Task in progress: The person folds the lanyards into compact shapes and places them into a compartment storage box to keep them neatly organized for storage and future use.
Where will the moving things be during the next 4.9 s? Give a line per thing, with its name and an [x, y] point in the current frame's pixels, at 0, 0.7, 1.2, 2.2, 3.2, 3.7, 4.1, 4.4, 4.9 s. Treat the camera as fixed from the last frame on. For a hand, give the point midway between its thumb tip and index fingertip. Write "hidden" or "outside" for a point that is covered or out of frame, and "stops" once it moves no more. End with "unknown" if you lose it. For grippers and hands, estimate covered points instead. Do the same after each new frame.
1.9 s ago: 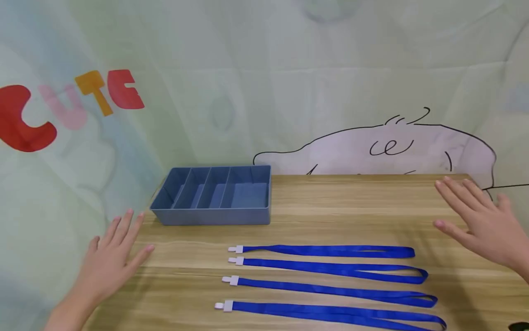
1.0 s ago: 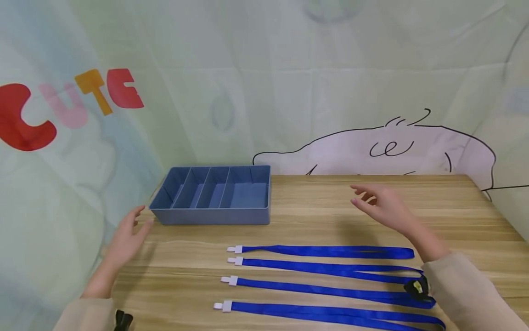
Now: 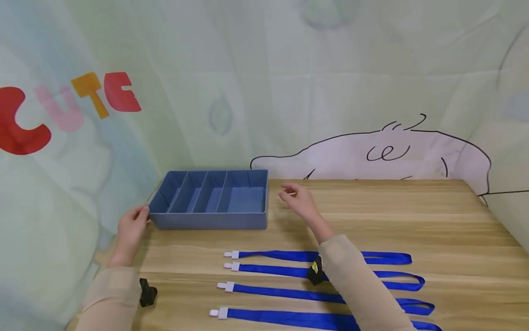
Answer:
blue compartment storage box: [212, 200] [212, 200] [221, 203] [250, 205] [288, 205] [301, 204] [310, 204] [315, 204] [318, 205]
left hand: [140, 206] [143, 204] [154, 209] [184, 211] [221, 206] [233, 206] [243, 205] [247, 205] [250, 205]
right hand: [270, 189] [255, 195] [265, 195] [296, 199] [332, 200] [345, 200] [354, 201] [359, 201] [361, 201]

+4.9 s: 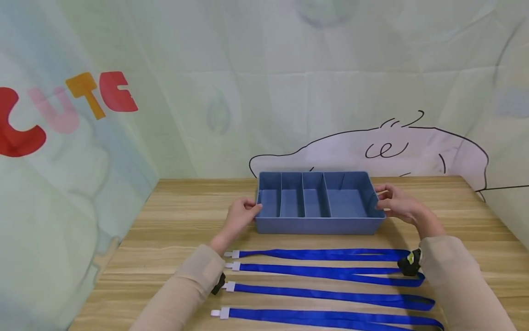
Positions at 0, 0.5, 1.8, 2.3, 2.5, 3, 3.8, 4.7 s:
blue lanyard with white clip: [321, 255] [321, 255] [317, 254] [321, 245] [323, 240] [328, 234] [341, 231] [338, 239]
left hand: [250, 205] [245, 211] [231, 253] [233, 248] [231, 245] [231, 241] [243, 228] [262, 228]
right hand: [361, 198] [363, 197] [384, 253] [393, 244] [399, 240] [410, 230] [422, 222] [404, 206]

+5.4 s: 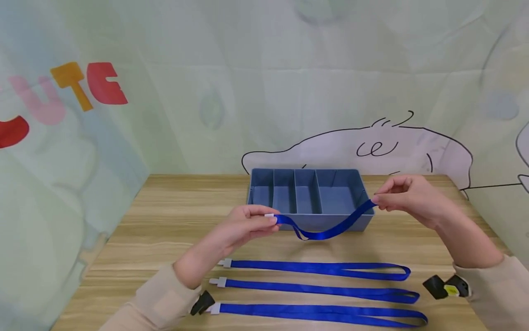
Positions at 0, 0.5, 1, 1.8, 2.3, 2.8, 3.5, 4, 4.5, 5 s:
blue lanyard with white clip: [322, 235] [313, 240] [307, 234] [308, 238] [310, 236] [305, 235] [312, 227] [317, 223] [316, 218] [309, 219]
left hand: [269, 218] [282, 215] [293, 217] [291, 213] [288, 213] [284, 215] [263, 216] [266, 226] [260, 220] [256, 221]
right hand: [363, 199] [329, 205] [302, 214] [295, 212] [298, 216] [298, 238] [341, 234] [354, 218] [357, 212] [343, 215]

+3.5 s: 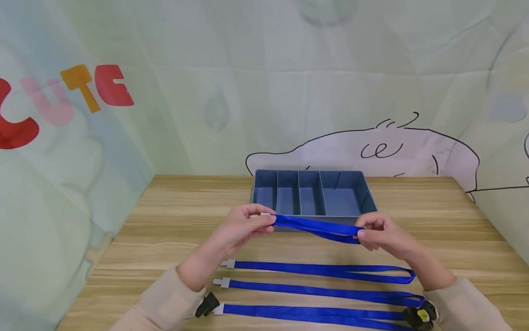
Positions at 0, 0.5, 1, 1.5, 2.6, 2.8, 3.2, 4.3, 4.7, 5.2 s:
left hand: [266, 217] [270, 227] [264, 220] [259, 222] [270, 221] [274, 221] [285, 221] [299, 221] [296, 219] [293, 215]
right hand: [345, 235] [358, 220] [361, 213] [346, 216] [340, 219] [336, 218] [324, 219] [303, 216] [302, 217] [299, 216]

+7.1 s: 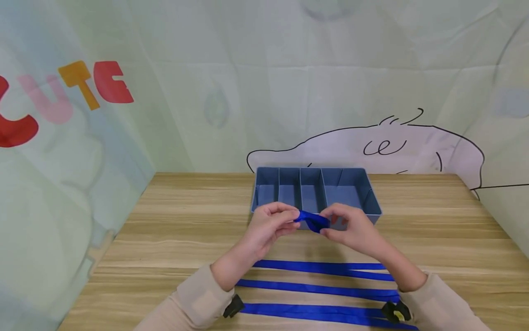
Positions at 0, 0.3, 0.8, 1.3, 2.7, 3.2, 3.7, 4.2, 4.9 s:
left hand: [288, 211] [284, 213] [293, 220] [288, 216] [287, 222] [292, 220] [299, 220] [301, 219] [301, 216]
right hand: [309, 226] [314, 225] [332, 218] [333, 212] [320, 222] [319, 222] [311, 220] [307, 216] [303, 214]

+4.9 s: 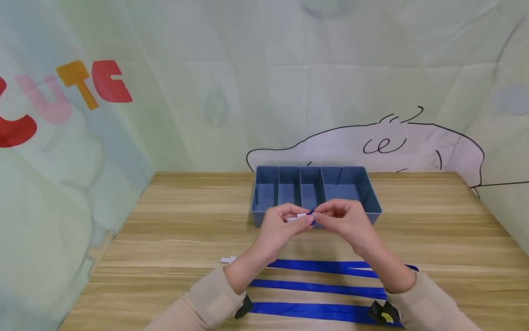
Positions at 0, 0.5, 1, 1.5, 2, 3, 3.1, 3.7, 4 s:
blue lanyard with white clip: [312, 218] [310, 221] [312, 220] [313, 221] [307, 220] [302, 220] [301, 219] [288, 210] [284, 205]
left hand: [301, 216] [296, 220] [294, 220] [295, 221] [294, 221] [289, 224] [287, 223] [276, 215] [272, 210]
right hand: [303, 213] [301, 221] [307, 219] [304, 219] [300, 219] [303, 216] [308, 213] [347, 181] [359, 181]

